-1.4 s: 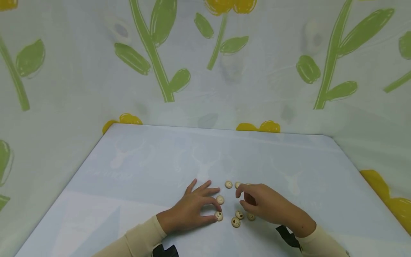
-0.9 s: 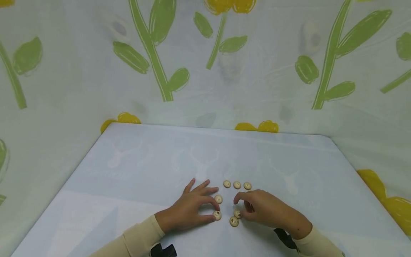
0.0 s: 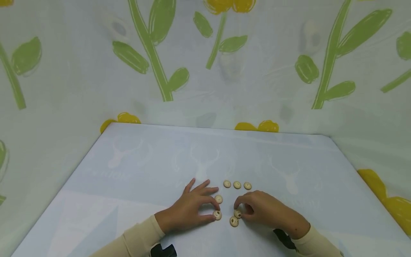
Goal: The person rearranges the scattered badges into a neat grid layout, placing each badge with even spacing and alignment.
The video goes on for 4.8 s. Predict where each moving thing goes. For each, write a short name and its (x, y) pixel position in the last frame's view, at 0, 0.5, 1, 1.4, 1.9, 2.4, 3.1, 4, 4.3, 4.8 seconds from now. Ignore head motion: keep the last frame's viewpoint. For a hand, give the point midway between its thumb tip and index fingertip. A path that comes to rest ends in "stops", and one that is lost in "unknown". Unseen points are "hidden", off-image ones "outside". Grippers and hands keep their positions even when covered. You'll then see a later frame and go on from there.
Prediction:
round cream badge with dark mark: (238, 213) (236, 213) (235, 213) (235, 214) (235, 213) (237, 213) (239, 207) (242, 195) stops
right hand: (236, 215) (235, 216) (234, 217) (234, 216) (235, 215) (235, 214) (237, 209) (240, 198) stops

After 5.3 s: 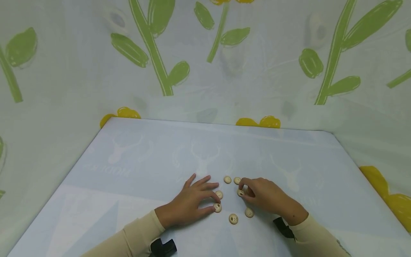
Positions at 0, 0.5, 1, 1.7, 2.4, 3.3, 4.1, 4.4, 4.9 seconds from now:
right hand: (239, 195) (238, 195) (237, 196) (238, 194) (238, 194) (234, 213) (230, 223) stops

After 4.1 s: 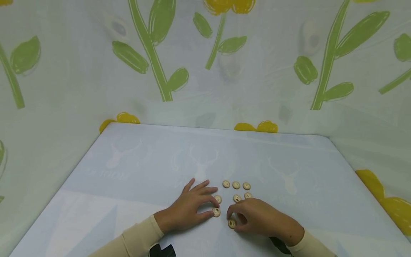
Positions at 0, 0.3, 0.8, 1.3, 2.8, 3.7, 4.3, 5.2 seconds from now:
round cream badge with dark mark: (232, 223) (231, 223) (230, 222) (229, 221) hidden (228, 217) (233, 208) (228, 198)

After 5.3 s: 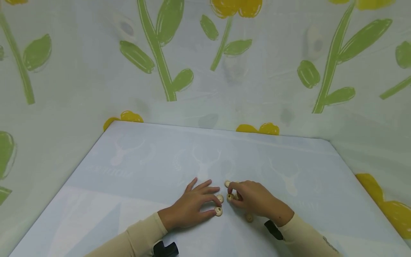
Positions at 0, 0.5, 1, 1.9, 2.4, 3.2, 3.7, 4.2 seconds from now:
right hand: (228, 200) (226, 199) (226, 199) (235, 207) (245, 214) (246, 221) (247, 219) (248, 217)

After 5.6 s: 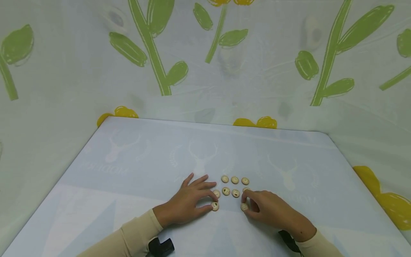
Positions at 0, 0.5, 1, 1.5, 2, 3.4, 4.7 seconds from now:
right hand: (242, 209) (242, 208) (241, 208) (243, 207) (247, 205) (245, 202) (214, 197)

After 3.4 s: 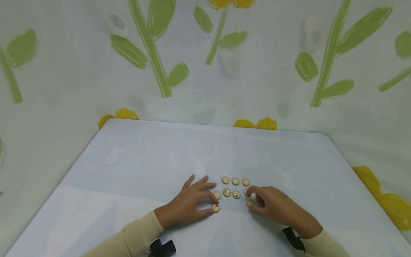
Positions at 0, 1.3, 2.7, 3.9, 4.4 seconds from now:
round pale cream badge: (217, 195) (216, 196) (231, 197) (233, 202) (233, 202)
right hand: (246, 203) (215, 198) (230, 200) (235, 199) (235, 199)

